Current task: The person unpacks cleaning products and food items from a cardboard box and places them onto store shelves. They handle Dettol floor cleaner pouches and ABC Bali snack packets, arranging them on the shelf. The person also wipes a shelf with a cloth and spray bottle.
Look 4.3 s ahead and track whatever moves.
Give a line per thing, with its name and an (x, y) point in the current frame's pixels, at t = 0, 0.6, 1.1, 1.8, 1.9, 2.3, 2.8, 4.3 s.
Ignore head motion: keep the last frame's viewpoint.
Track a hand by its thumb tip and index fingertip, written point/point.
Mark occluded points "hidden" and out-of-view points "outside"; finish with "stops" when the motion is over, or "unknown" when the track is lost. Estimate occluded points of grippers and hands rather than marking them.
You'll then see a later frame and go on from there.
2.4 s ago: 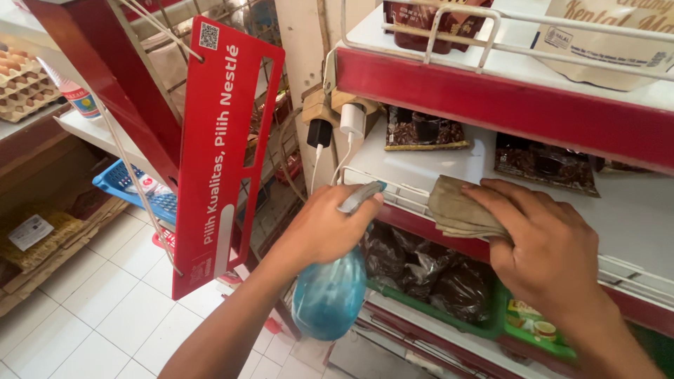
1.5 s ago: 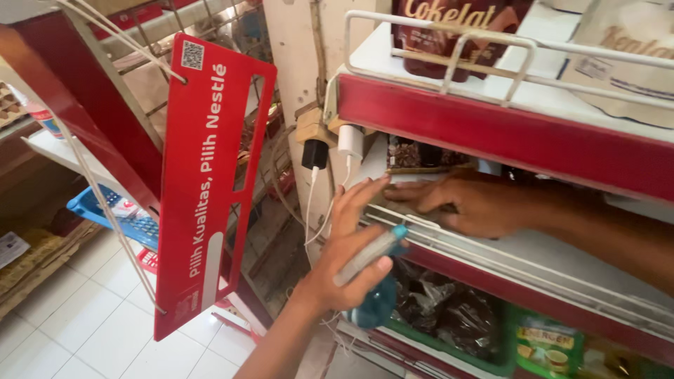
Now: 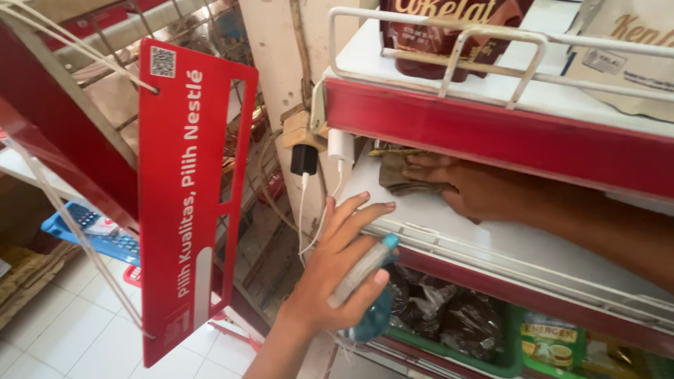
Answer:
blue spray bottle: (369, 300) (364, 305) (399, 306) (438, 316) (448, 316) (452, 311) (476, 318) outside
olive-brown wiping cloth: (405, 174) (425, 191) (464, 229) (509, 242) (512, 232) (510, 250) (495, 227) outside
left hand: (384, 275)/(387, 251) (383, 284)/(384, 257) (425, 306)/(424, 271) (466, 320)/(470, 287) (475, 322)/(476, 292) (479, 318)/(477, 286) (503, 321)/(500, 288) (672, 344)/(626, 342)
right hand: (443, 191)/(403, 180) (445, 207)/(406, 193) (488, 238)/(444, 232) (548, 249)/(499, 241) (546, 237)/(499, 222) (560, 264)/(519, 266) (525, 244)/(474, 228) outside

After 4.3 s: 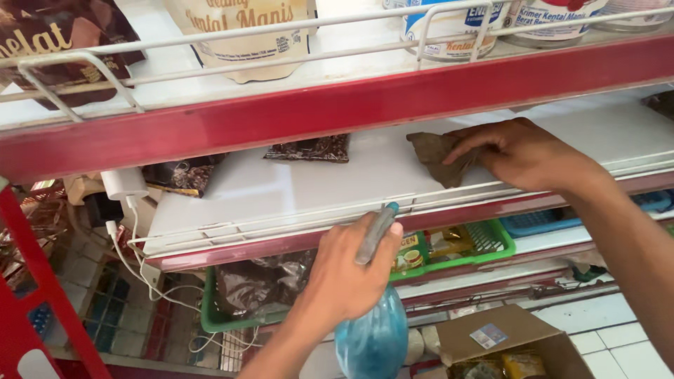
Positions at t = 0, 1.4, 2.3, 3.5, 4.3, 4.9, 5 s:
blue spray bottle: (372, 321) (441, 258) (523, 253) (626, 243) (666, 233) stops
olive-brown wiping cloth: (440, 156) (483, 148) (520, 153) (596, 158) outside (654, 137) (630, 137)
left hand: (398, 223)/(388, 235) (461, 251)/(452, 221) (539, 246)/(527, 214) (644, 235)/(617, 204) outside/(667, 193) stops
right hand: (485, 157)/(453, 160) (505, 152)/(477, 148) (524, 161)/(501, 165) (636, 165)/(622, 154) outside outside/(662, 113) (637, 135)/(636, 124)

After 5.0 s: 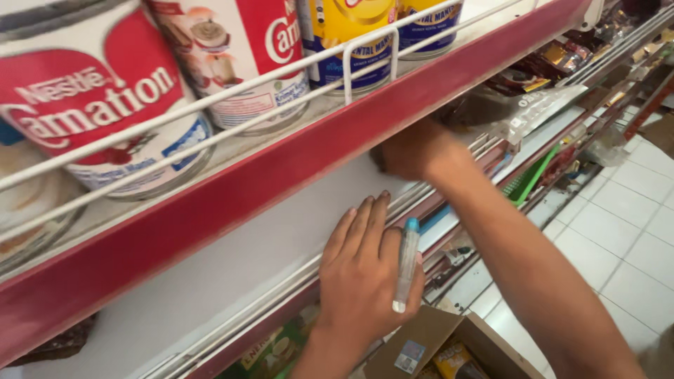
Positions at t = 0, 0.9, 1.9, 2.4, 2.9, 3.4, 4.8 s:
blue spray bottle: (405, 268) (394, 305) (318, 377) (368, 341) (363, 346) (400, 310) outside
olive-brown wiping cloth: (380, 158) (358, 192) (322, 223) (424, 181) (389, 228) (405, 220) outside
left hand: (414, 259)/(394, 229) (406, 296)/(380, 268) (329, 360)/(306, 339) (384, 333)/(368, 303) (380, 334)/(368, 304) (420, 302)/(406, 275) outside
right hand: (383, 156)/(380, 145) (388, 200)/(374, 199) (360, 207)/(339, 229) (469, 201)/(445, 179) (381, 238)/(378, 228) (407, 237)/(409, 210) outside

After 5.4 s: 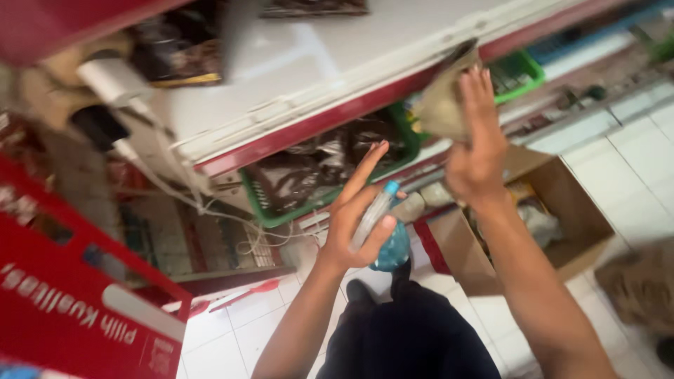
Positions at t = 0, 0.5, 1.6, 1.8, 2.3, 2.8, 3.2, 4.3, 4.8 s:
blue spray bottle: (386, 237) (446, 253) (477, 215) (474, 218) (454, 208) (474, 203) (488, 198) hidden hidden
olive-brown wiping cloth: (447, 100) (486, 232) (529, 254) (538, 236) (481, 234) (483, 224) (487, 221) (439, 217) (439, 217)
grey checked cloth: (537, 221) (537, 221) (537, 221) (537, 221) (537, 221) (537, 221) (537, 221) (537, 221) (552, 198)
left hand: (391, 216)/(400, 194) (463, 241)/(461, 225) (482, 223)/(474, 210) (476, 226)/(473, 212) (469, 218)/(468, 213) (490, 225)/(485, 220) (497, 208)/(495, 201) (520, 207)/(523, 193) (519, 209)/(522, 182)
right hand: (462, 132)/(458, 90) (515, 247)/(516, 233) (557, 249)/(569, 241) (561, 243)/(569, 239) (520, 238)/(533, 229) (519, 226)/(528, 227) (522, 228)/(532, 223) (514, 245)/(520, 238) (523, 221)/(543, 209)

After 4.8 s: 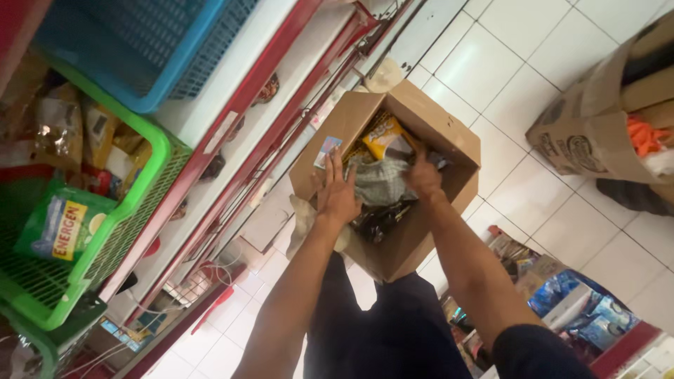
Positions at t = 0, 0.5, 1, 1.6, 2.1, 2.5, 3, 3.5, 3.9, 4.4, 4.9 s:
grey checked cloth: (381, 180) (377, 185) (349, 230) (222, 348) outside outside outside outside outside outside outside
yellow ABC Bali packet: (388, 137) (400, 154) (315, 191) (97, 339) outside outside hidden hidden hidden hidden hidden
left hand: (360, 202)/(353, 163) (365, 185)/(353, 162) (312, 201)/(306, 184) outside/(56, 359) outside outside unknown
right hand: (401, 175)/(421, 142) (398, 176)/(408, 173) (383, 229)/(375, 214) (175, 342)/(163, 314) outside outside unknown

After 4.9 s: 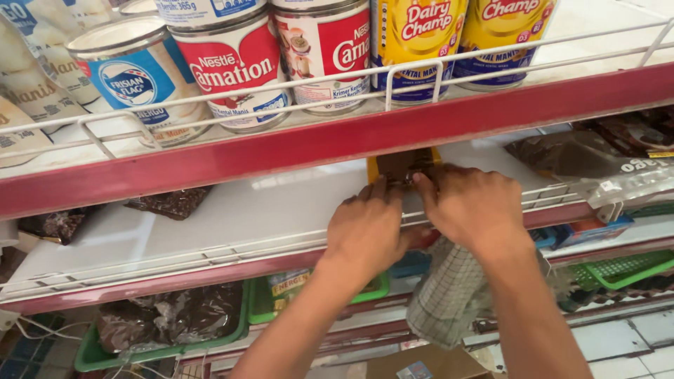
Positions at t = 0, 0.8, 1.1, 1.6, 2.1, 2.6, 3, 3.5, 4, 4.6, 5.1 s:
grey checked cloth: (451, 290) (487, 309) outside outside outside outside outside outside outside outside outside
yellow ABC Bali packet: (403, 166) (390, 145) hidden hidden hidden hidden hidden hidden hidden hidden hidden
left hand: (424, 233)/(393, 181) (490, 358)/(494, 293) outside outside outside outside outside outside outside outside outside
right hand: (420, 176)/(444, 192) (533, 299)/(529, 290) outside outside outside outside outside outside outside outside outside

